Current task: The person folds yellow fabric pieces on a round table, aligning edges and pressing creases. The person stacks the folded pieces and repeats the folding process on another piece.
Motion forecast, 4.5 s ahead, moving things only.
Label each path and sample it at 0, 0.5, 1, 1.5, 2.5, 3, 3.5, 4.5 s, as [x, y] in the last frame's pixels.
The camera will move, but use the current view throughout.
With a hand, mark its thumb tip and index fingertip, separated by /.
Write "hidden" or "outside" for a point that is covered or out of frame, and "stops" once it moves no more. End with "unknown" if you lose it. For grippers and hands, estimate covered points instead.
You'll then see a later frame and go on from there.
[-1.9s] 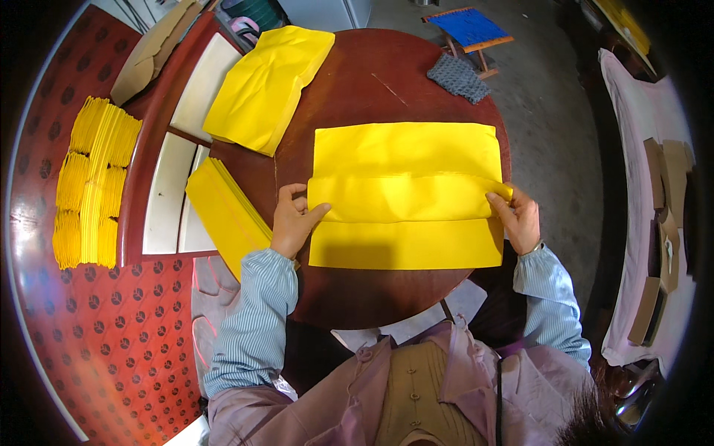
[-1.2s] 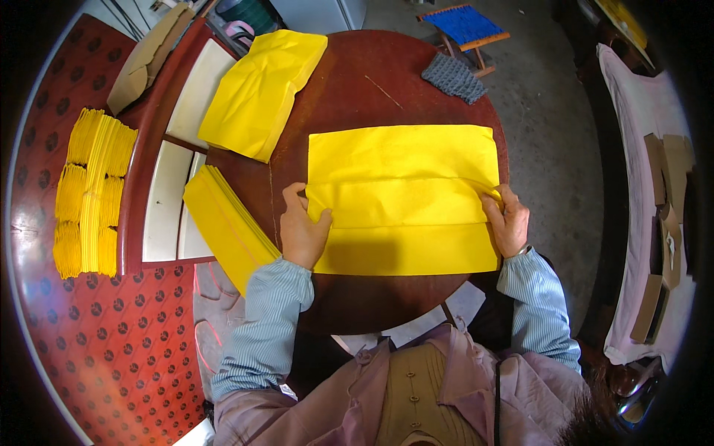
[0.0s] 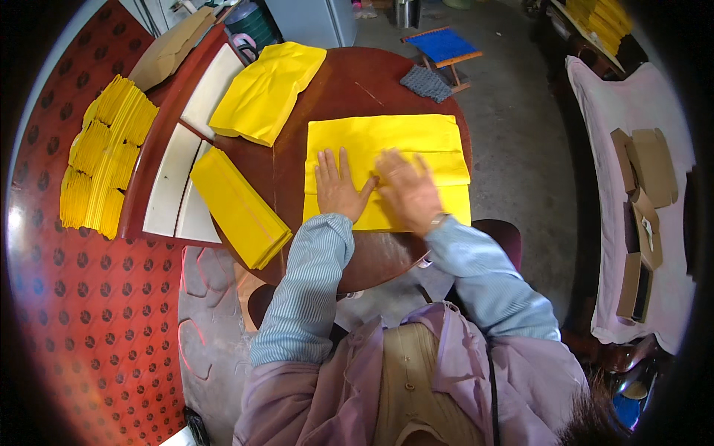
folded yellow fabric piece: [385, 169] [384, 172] [377, 169] [394, 187] [394, 202] [387, 193] [383, 185] [386, 184]
left hand: [372, 179]/[340, 148] [362, 177]/[324, 151] [342, 185]/[345, 184] [352, 174]/[349, 146] [382, 192]/[387, 164] [395, 200]/[395, 168] [328, 236]/[330, 204] [321, 209]/[293, 192]
right hand: [383, 191]/[380, 162] [424, 184]/[432, 158] unknown

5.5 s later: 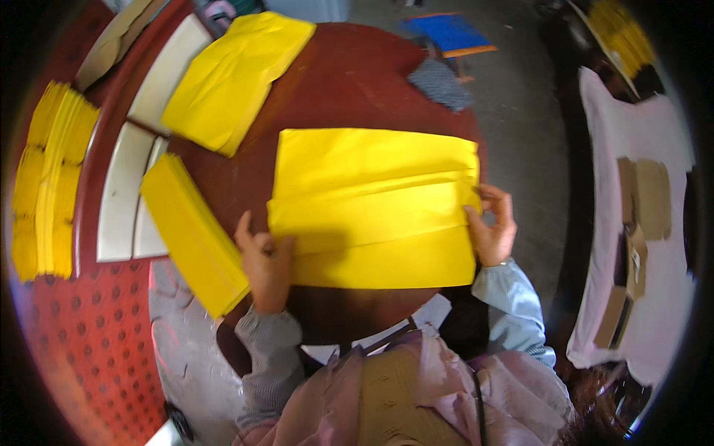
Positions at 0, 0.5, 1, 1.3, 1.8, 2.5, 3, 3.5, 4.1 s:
folded yellow fabric piece: [374, 215] [367, 219] [376, 211] [381, 207] [378, 200] [375, 194] [371, 204] [369, 214] [371, 213]
left hand: [286, 239]/[248, 214] [294, 237]/[255, 214] [314, 225]/[311, 198] [354, 215]/[318, 179] [355, 210]/[316, 176] [350, 205]/[325, 171] [340, 211]/[338, 188] [333, 226]/[325, 238] [331, 232]/[338, 220]
right hand: [470, 207]/[483, 188] [471, 207]/[465, 197] [469, 204]/[463, 194] [473, 198]/[474, 181] [429, 199]/[438, 166] [433, 183]/[431, 155] [388, 217]/[383, 197] [389, 223]/[398, 220] [409, 229]/[417, 226]

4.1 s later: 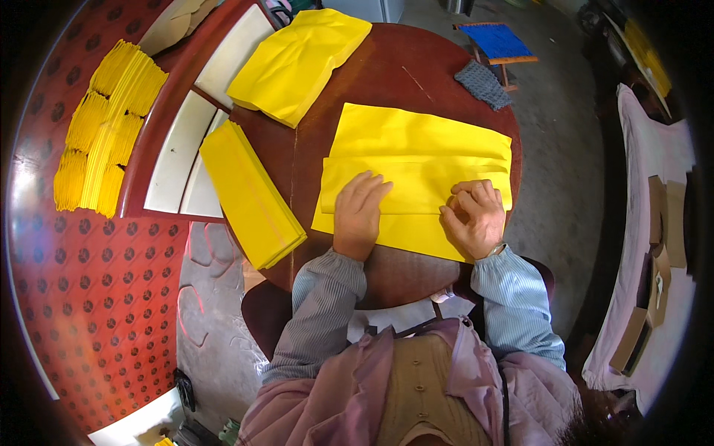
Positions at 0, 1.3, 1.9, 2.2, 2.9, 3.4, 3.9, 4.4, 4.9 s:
left hand: [379, 201]/[387, 191] [398, 217]/[394, 211] [345, 206]/[339, 203] [354, 204]/[357, 196] [392, 199]/[388, 190] [399, 189]/[397, 153] [418, 198]/[408, 157] [423, 199]/[409, 157] [417, 197]/[379, 151]
right hand: [449, 206]/[456, 204] [438, 223]/[435, 208] [442, 214]/[445, 208] [443, 213]/[444, 204] [453, 218]/[456, 214] [464, 212]/[467, 206] [486, 214]/[492, 213] [467, 217]/[483, 185] [456, 187]/[465, 152]

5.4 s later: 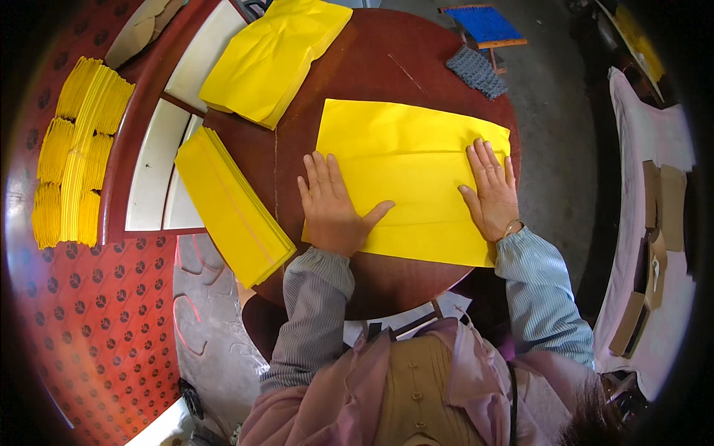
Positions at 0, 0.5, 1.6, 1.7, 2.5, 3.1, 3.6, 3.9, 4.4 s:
folded yellow fabric piece: [408, 191] [404, 182] [227, 195] [232, 196] [240, 198] [249, 200] [258, 199] [248, 202] [244, 195]
left hand: [388, 201]/[332, 160] [353, 222]/[335, 207] [198, 180]/[201, 164] [202, 178]/[205, 164] [211, 178]/[206, 172] [246, 149]/[222, 129] [245, 146]/[221, 126] [243, 142]/[220, 123] [233, 133]/[208, 118]
right hand: [460, 186]/[470, 150] [471, 161]/[468, 145] [264, 225]/[262, 208] [262, 222]/[261, 205] [267, 224]/[268, 208] [277, 229]/[282, 217] [264, 267]/[267, 257] [257, 271]/[235, 243] [259, 271]/[238, 244]

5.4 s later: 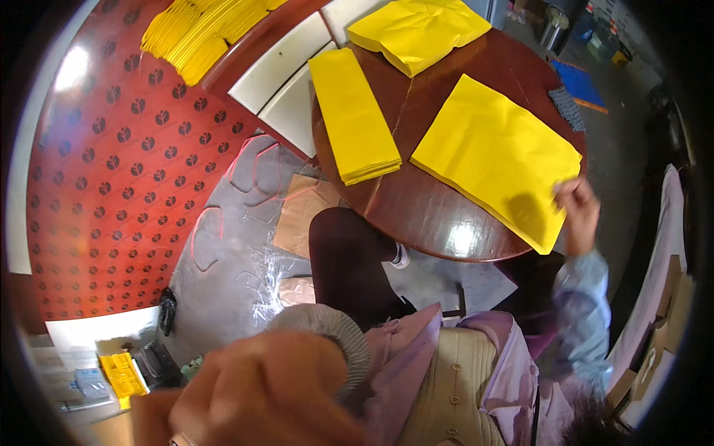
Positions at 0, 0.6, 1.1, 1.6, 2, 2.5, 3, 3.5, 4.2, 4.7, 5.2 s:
left hand: outside [472, 235]/[475, 228] [471, 227]/[463, 209] [462, 188]/[454, 178] [514, 217]/[524, 219] [511, 213]/[517, 214] [509, 220]/[521, 217] [519, 221]/[519, 214] stops
right hand: [554, 192]/[554, 195] [573, 127]/[574, 121] [584, 161]/[593, 151] [563, 208]/[571, 193] [540, 251]/[542, 240] [537, 247]/[537, 235] [537, 236]/[539, 230] [536, 234]/[546, 229] [537, 237]/[540, 229] stops

